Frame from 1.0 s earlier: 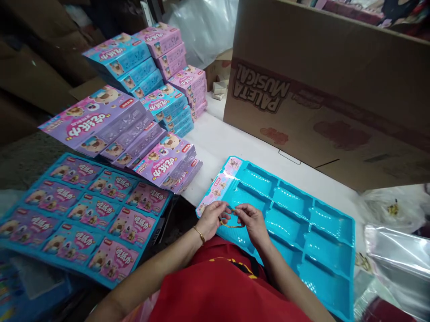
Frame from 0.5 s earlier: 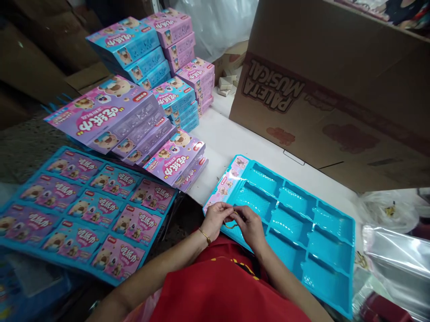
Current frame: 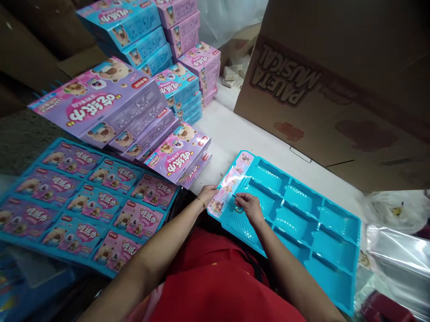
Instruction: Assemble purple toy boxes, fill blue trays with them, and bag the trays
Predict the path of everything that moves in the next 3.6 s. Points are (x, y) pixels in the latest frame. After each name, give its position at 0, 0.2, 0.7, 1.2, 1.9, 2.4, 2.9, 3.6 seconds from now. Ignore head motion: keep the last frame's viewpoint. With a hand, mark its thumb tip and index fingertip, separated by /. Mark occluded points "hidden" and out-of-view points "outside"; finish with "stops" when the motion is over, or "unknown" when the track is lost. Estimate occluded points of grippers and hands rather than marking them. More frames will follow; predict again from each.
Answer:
blue plastic tray: (289, 224) (290, 220) (289, 224) (287, 213) (292, 215) (292, 215) (289, 222) (289, 214)
gold twist tie: (239, 208) (228, 195) (223, 190) (222, 188) (218, 190) (239, 195) (235, 182) (235, 191)
left hand: (223, 189)/(222, 188) (225, 192)/(225, 190) (223, 190)/(224, 188) (224, 191)/(224, 189) (216, 185)/(216, 187) (238, 171)/(237, 169) (238, 177)/(237, 174) (239, 176)/(239, 178)
right hand: (236, 196)/(235, 197) (230, 191)/(228, 192) (228, 188)/(225, 190) (226, 190)/(223, 191) (226, 198)/(220, 190) (258, 198)/(255, 201) (243, 174)/(238, 173) (238, 174)/(238, 175)

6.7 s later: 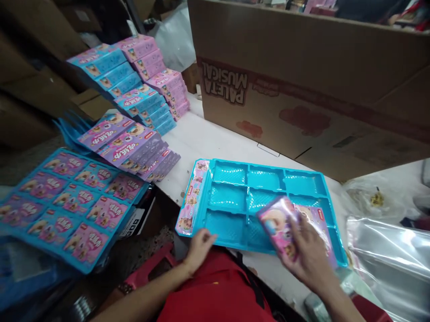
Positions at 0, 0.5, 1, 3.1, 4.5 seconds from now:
purple toy box: (281, 228) (228, 226) (214, 220) stops
purple toy box: hidden hidden hidden (280, 216) (233, 171)
left hand: (217, 235)/(213, 238) (186, 220)/(184, 220) (180, 215)/(177, 210) (221, 198)/(216, 182) (215, 201)/(216, 185)
right hand: (281, 248)/(288, 219) (235, 244)/(223, 220) (210, 230)/(211, 208) (273, 228)/(282, 208) (237, 179)/(232, 165)

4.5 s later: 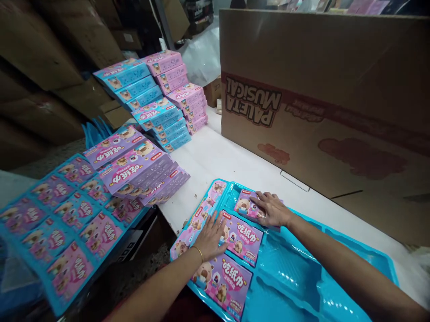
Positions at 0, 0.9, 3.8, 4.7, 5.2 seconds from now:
blue toy box: (120, 69) (120, 69) (252, 268) outside outside
left hand: (225, 243)/(227, 220) (224, 241)/(227, 219) (253, 308)/(237, 268) (219, 255)/(209, 232) (217, 255)/(208, 233)
right hand: (256, 219)/(250, 197) (249, 206)/(250, 188) (243, 258)/(277, 226) (255, 310)/(257, 279) (227, 230)/(239, 198)

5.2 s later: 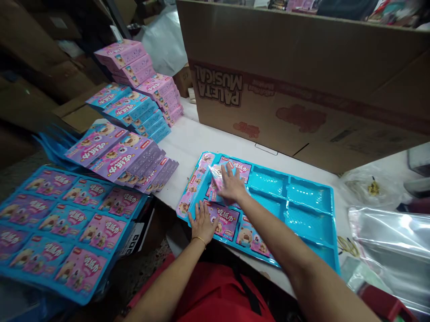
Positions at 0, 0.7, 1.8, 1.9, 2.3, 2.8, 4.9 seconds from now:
blue toy box: (220, 177) (270, 206) (264, 208) stops
blue toy box: hidden (222, 183) (220, 179) (236, 184) (282, 192) (275, 192) hidden
pink toy box: (120, 51) (120, 51) (120, 51) (120, 51) (120, 51) (120, 51) (106, 53)
left hand: (216, 217)/(205, 203) (216, 216)/(206, 202) (214, 217)/(204, 202) (213, 218)/(204, 202) (211, 219)/(204, 203) (211, 219)/(204, 203) (91, 50)/(105, 64)
right hand: (219, 193)/(224, 167) (269, 218)/(255, 199) (213, 193)/(218, 170) (240, 203)/(236, 179) (290, 205)/(275, 188) (282, 205)/(267, 189) (122, 68)/(133, 77)

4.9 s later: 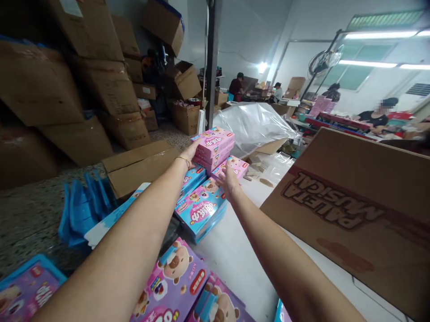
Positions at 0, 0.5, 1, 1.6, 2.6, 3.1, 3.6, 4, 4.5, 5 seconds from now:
pink toy box: (214, 140) (266, 150) outside outside hidden hidden hidden hidden hidden hidden
left hand: (201, 137)/(203, 146) (250, 172)/(243, 168) outside unknown

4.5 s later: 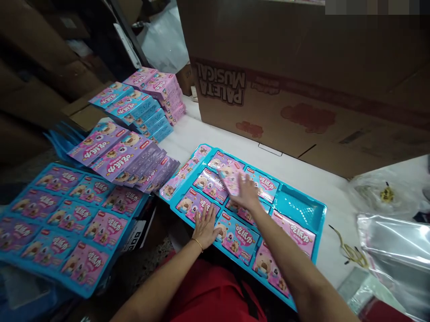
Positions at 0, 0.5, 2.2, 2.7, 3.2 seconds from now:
pink toy box: (233, 180) (308, 211) (295, 201) stops
left hand: (217, 228)/(215, 208) (241, 214)/(231, 195) (271, 234)/(263, 210) (255, 217)/(255, 208) (265, 225)/(257, 205)
right hand: (232, 195)/(242, 174) (317, 230)/(309, 207) unknown

